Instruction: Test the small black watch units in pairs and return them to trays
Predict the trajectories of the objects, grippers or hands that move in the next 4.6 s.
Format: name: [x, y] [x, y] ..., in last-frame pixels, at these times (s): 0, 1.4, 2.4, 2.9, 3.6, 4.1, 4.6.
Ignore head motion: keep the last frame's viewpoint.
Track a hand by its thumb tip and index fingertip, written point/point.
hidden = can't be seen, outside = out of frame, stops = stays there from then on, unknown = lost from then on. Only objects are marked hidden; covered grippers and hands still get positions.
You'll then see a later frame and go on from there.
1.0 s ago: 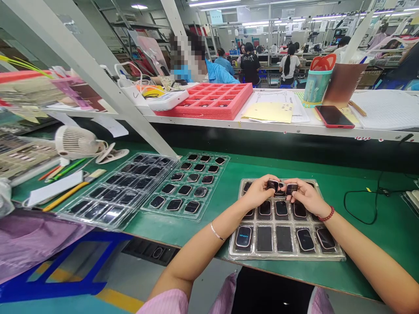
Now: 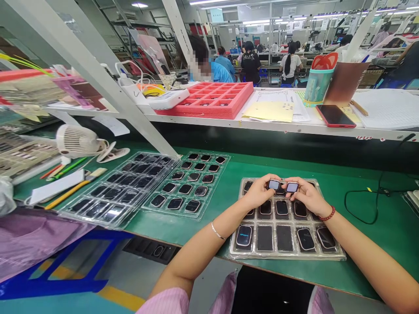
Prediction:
left hand: [275, 192]/[281, 181] [278, 192]/[281, 182] [279, 184]/[280, 185] [280, 185]/[281, 181] [278, 192]/[281, 182] [280, 192]/[285, 182] [282, 188]/[286, 187]
right hand: [292, 195]/[286, 181] [291, 193]/[285, 183] [294, 187]/[288, 189] [291, 189]/[287, 184] [290, 194]/[287, 182] [291, 192]/[289, 185] [293, 188]/[291, 189]

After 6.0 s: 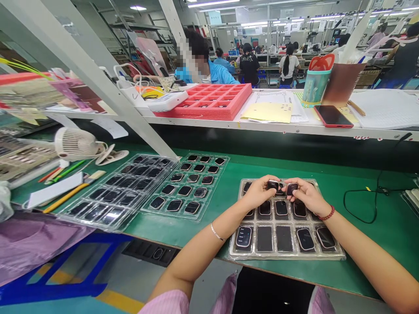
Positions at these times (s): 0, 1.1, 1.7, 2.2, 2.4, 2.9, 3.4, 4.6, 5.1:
small black smartwatch unit: [273, 186] [266, 172] [275, 184] [276, 187] stops
small black smartwatch unit: [292, 189] [304, 175] [295, 186] [295, 188] stops
left hand: [276, 192]/[280, 182] [259, 166]/[275, 173] [279, 194]/[282, 179] [279, 193]/[283, 179] [279, 193]/[283, 181] stops
right hand: [291, 193]/[285, 183] [309, 171]/[294, 176] [290, 193]/[288, 180] [289, 194]/[287, 184] [289, 194]/[288, 185] [290, 193]/[287, 185] [289, 194]/[286, 186] [290, 192]/[286, 186] [290, 196]/[287, 187]

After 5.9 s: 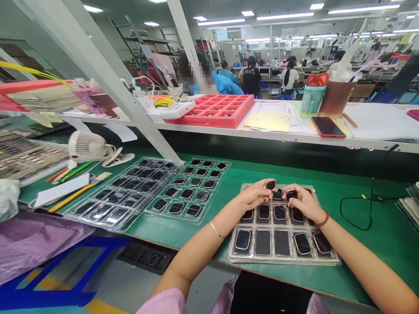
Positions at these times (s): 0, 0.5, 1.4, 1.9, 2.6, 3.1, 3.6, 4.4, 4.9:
small black smartwatch unit: [270, 185] [245, 304] [263, 250] outside [275, 207] [270, 200] [263, 191] [270, 190] [274, 188]
small black smartwatch unit: [291, 195] [291, 196] [316, 207] [349, 223] [299, 212] hidden hidden [286, 190] [286, 189]
left hand: [274, 194]/[277, 182] outside/[265, 308] [239, 279]/[291, 253] unknown
right hand: [289, 201]/[285, 192] [292, 193]/[285, 186] unknown

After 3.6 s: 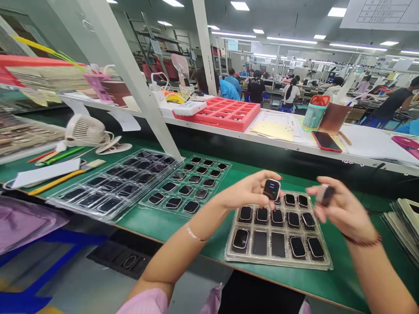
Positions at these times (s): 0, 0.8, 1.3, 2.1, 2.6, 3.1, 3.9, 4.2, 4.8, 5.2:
small black smartwatch unit: [272, 189] [271, 193] [275, 191] [276, 195] [275, 192] [270, 193] [262, 244] [262, 243] stops
small black smartwatch unit: hidden [286, 195] [286, 193] [283, 197] [284, 193] [285, 196] [280, 245] stops
small black smartwatch unit: [297, 247] [297, 247] [297, 247] [297, 247] [297, 247] [297, 247] [297, 247] [297, 247] [307, 250] [273, 187]
small black smartwatch unit: [316, 248] [316, 248] [316, 248] [316, 248] [316, 248] [316, 248] [316, 248] [316, 248] [307, 196] [290, 188]
left hand: [271, 208]/[280, 184] [276, 199]/[278, 191] [277, 193]/[278, 183] [278, 197]/[279, 188] [276, 193]/[278, 187] [273, 201]/[277, 191] [269, 233]/[264, 234] [299, 249]/[295, 239] [304, 251]/[309, 249] [277, 188]/[279, 186]

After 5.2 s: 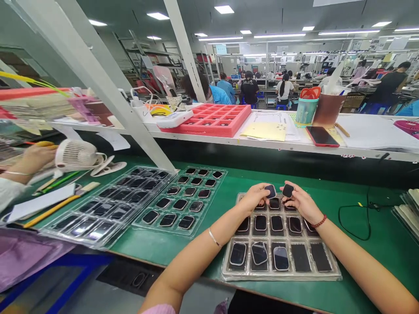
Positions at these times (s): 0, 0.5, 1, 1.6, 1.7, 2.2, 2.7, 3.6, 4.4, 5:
small black smartwatch unit: [270, 191] [269, 193] [272, 195] stops
small black smartwatch unit: [288, 190] [285, 196] [286, 195] [286, 195] [286, 197] stops
left hand: [273, 193]/[276, 189] [269, 189]/[275, 186] [272, 192]/[274, 186] [272, 192]/[275, 189] [272, 191]/[275, 189] [273, 193]/[276, 186] [273, 193]/[276, 193] [272, 205]/[277, 189] [274, 195]/[277, 193] [273, 204]/[277, 190]
right hand: [289, 190]/[285, 183] [289, 197]/[281, 190] [290, 196]/[282, 188] [288, 196]/[281, 187] [289, 195]/[282, 188] [291, 195]/[284, 189] [291, 193]/[285, 193] [286, 205]/[283, 192] [288, 195]/[283, 194] [286, 203]/[282, 191]

